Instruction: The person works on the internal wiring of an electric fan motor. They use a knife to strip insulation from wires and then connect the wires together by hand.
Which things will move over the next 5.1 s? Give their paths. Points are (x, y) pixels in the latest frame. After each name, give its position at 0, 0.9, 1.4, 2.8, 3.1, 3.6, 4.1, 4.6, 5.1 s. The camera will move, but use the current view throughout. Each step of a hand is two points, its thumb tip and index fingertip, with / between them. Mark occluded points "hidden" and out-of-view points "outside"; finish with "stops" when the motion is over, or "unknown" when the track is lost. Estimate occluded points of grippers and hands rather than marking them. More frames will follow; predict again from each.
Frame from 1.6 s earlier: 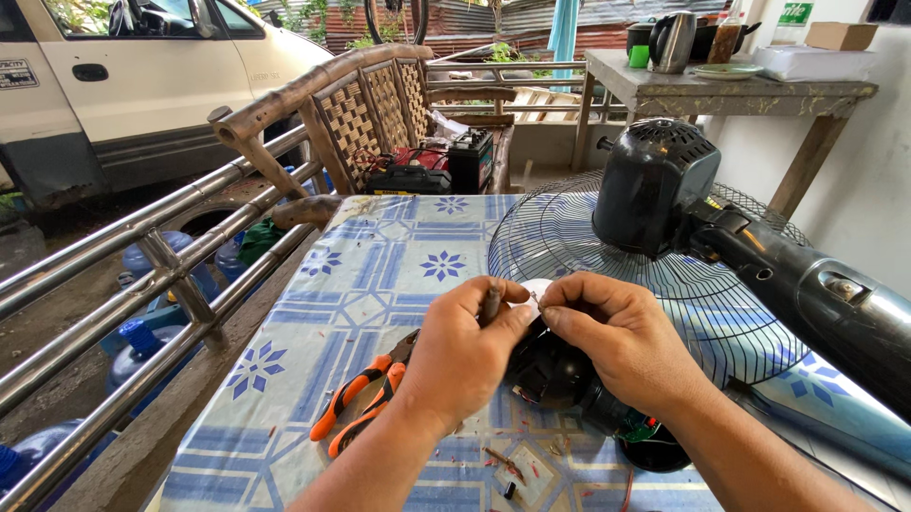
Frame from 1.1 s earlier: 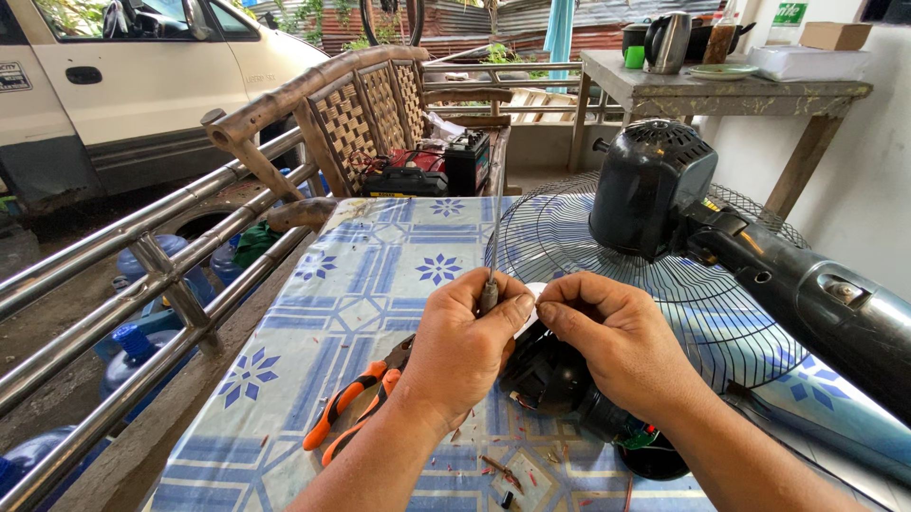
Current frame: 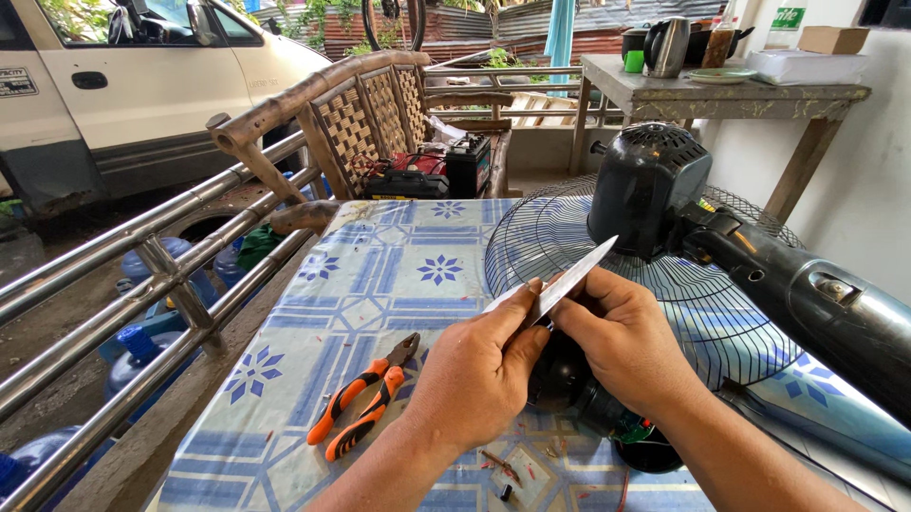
pointed steel knife: (558, 290) (549, 273) (546, 274) (553, 285) stops
left hand: (542, 331)/(537, 283) (526, 326)/(523, 282) (527, 322)/(522, 277) (530, 316)/(536, 263) (524, 326)/(534, 275) stops
right hand: (556, 305)/(541, 298) (570, 285)/(576, 255) (568, 276)/(553, 267) (544, 294)/(524, 298) (549, 303)/(533, 297) (550, 298)/(531, 315) (554, 302)/(538, 299) stops

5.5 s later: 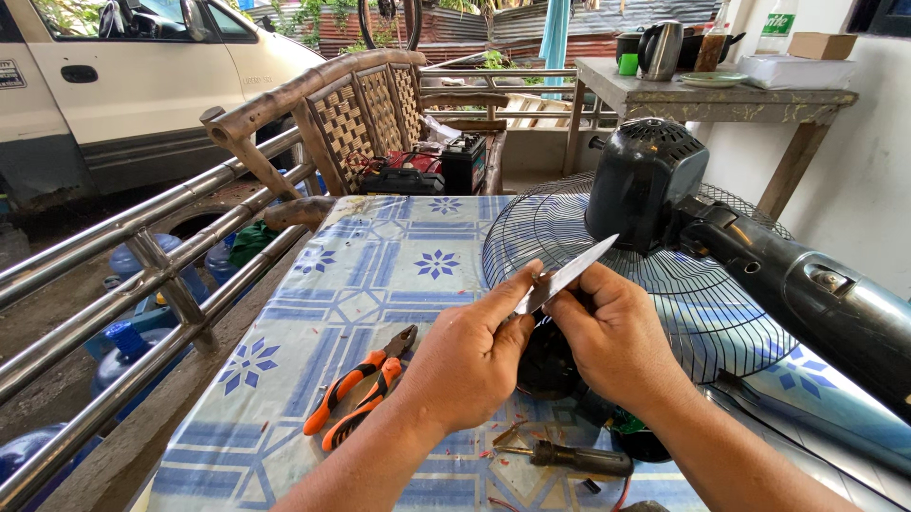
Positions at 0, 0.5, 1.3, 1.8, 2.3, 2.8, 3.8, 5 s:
pointed steel knife: (559, 279) (553, 284) (559, 278) (553, 284) (559, 278) (544, 272) (444, 244) (501, 248)
thin red wire: (541, 279) (535, 287) hidden hidden hidden hidden (555, 281) (531, 302)
left hand: (524, 322)/(535, 262) (526, 334)/(536, 277) (532, 332)/(539, 269) (532, 329)/(552, 266) (520, 325)/(537, 268) (527, 327)/(532, 274) (434, 293)/(434, 231) (520, 293)/(520, 305)
right hand: (550, 293)/(538, 289) (546, 303)/(536, 297) (544, 308)/(529, 306) (549, 303)/(535, 301) (550, 299)/(537, 299) (548, 295)/(535, 293) (569, 288)/(555, 287) (548, 310)/(534, 306)

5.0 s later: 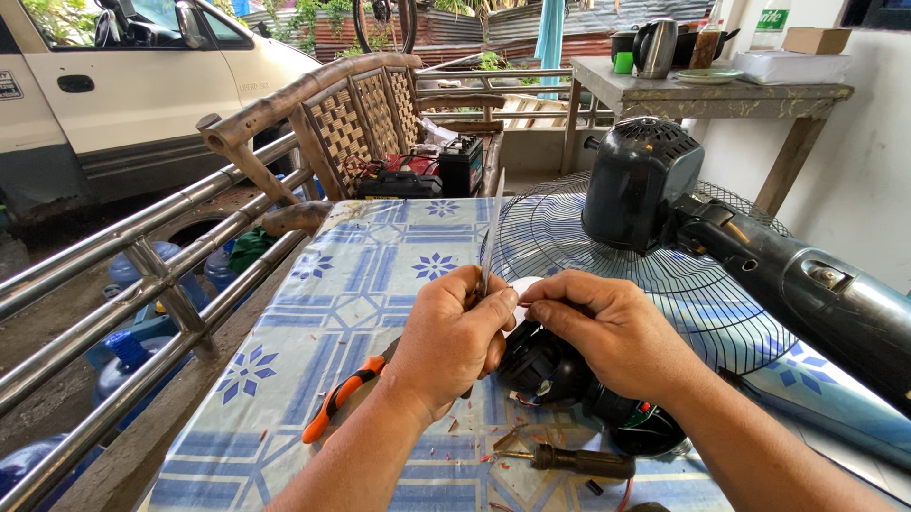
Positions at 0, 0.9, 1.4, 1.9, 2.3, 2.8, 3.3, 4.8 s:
pointed steel knife: (490, 250) (553, 283) (555, 278) (555, 276) (553, 277) (553, 278) hidden (580, 264)
thin red wire: (521, 304) (528, 285) (532, 279) hidden hidden hidden hidden (538, 265)
left hand: (510, 296)/(511, 308) (532, 317)/(518, 270) (532, 323)/(519, 262) (520, 322)/(527, 259) (522, 321)/(529, 261) (518, 312)/(536, 266) (424, 273)/(425, 261) (547, 310)/(535, 300)
right hand: (539, 312)/(525, 308) (544, 294)/(531, 290) (546, 290)/(529, 292) (543, 293)/(530, 293) (542, 298)/(529, 295) (541, 297)/(531, 294) (576, 277)/(563, 280) (550, 286)/(538, 280)

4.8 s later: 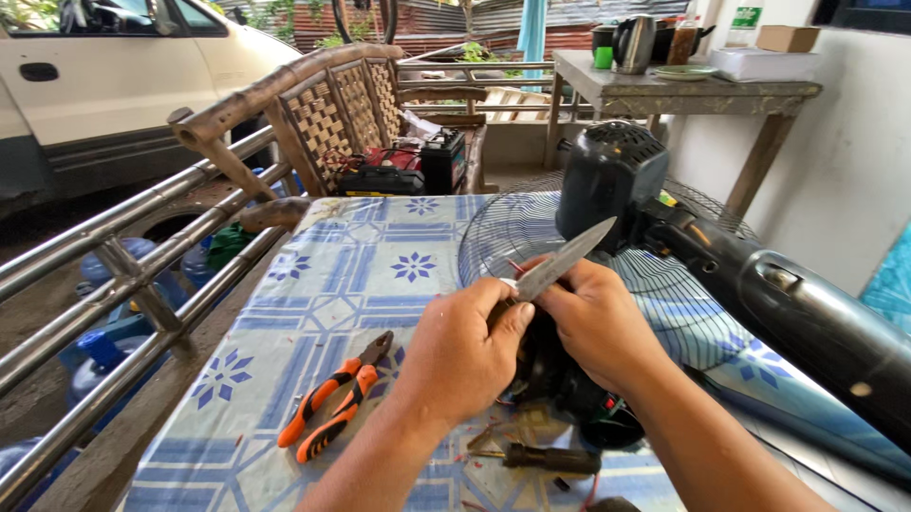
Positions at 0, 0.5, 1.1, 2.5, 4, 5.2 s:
pointed steel knife: (555, 266) (534, 285) (537, 291) (538, 296) (547, 302) (552, 305)
thin red wire: (517, 266) (507, 280) (504, 287) (502, 290) (516, 298) (515, 300)
left hand: (525, 311)/(514, 302) (503, 325)/(491, 325) (504, 326)/(492, 329) (502, 330)/(492, 328) (511, 334)/(509, 295) (507, 340)/(509, 279)
right hand: (529, 286)/(518, 281) (525, 295)/(513, 288) (522, 305)/(508, 295) (528, 307)/(517, 300) (529, 306)/(515, 313) (532, 311)/(513, 318)

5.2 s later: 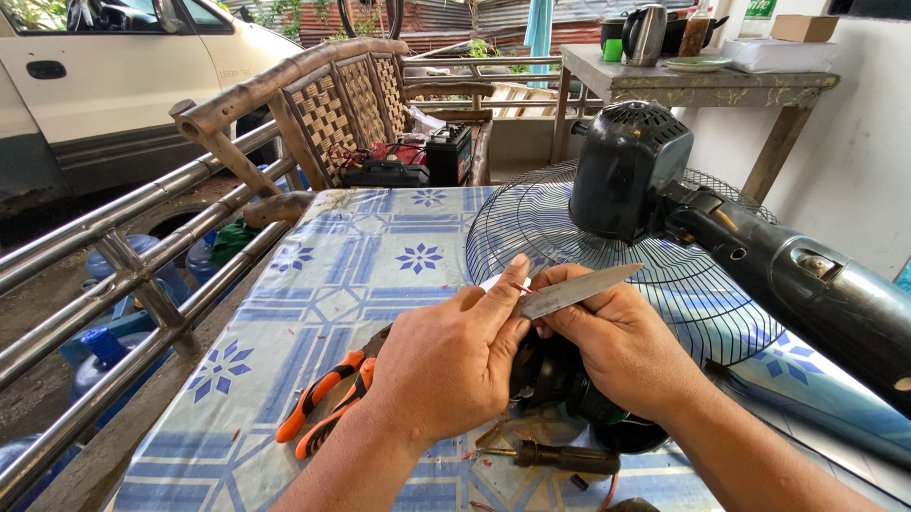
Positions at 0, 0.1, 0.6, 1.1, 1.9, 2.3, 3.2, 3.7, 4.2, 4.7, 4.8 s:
pointed steel knife: (564, 294) (561, 293) (553, 284) (559, 284) (553, 285) (537, 277) (542, 277) (469, 215) (478, 233) (530, 231) (465, 216)
left hand: (514, 331)/(517, 267) (513, 329)/(513, 269) (505, 321)/(500, 263) (513, 318)/(521, 255) (506, 316)/(511, 249) (498, 306)/(493, 248) (501, 315)/(504, 261) (487, 288)/(472, 304) (507, 284)/(505, 300) (504, 292)/(498, 301) (468, 267)/(467, 278)

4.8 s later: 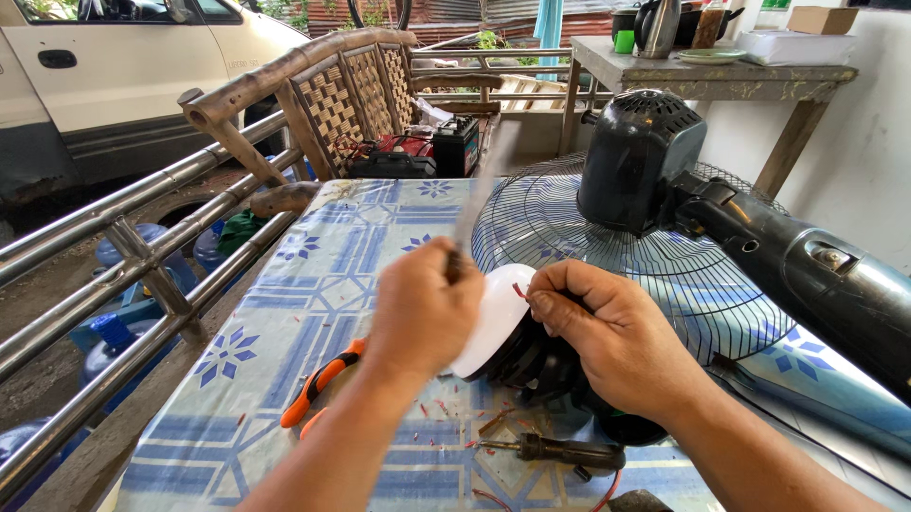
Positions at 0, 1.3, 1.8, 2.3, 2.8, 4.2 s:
pointed steel knife: (473, 210) (571, 278) (576, 280) (458, 221) (580, 278) (538, 215)
thin red wire: (520, 292) (533, 270) (536, 272) (538, 283) (544, 270) (535, 278)
left hand: (475, 262)/(474, 273) (535, 306)/(511, 264) (535, 307)/(521, 296) (451, 263)/(446, 265) (541, 311)/(528, 289) (529, 280)/(523, 294)
right hand: (535, 302)/(528, 304) (562, 283)/(540, 286) (559, 284)/(541, 291) (557, 284)/(541, 291) (562, 285)/(550, 280) (551, 293)/(535, 290)

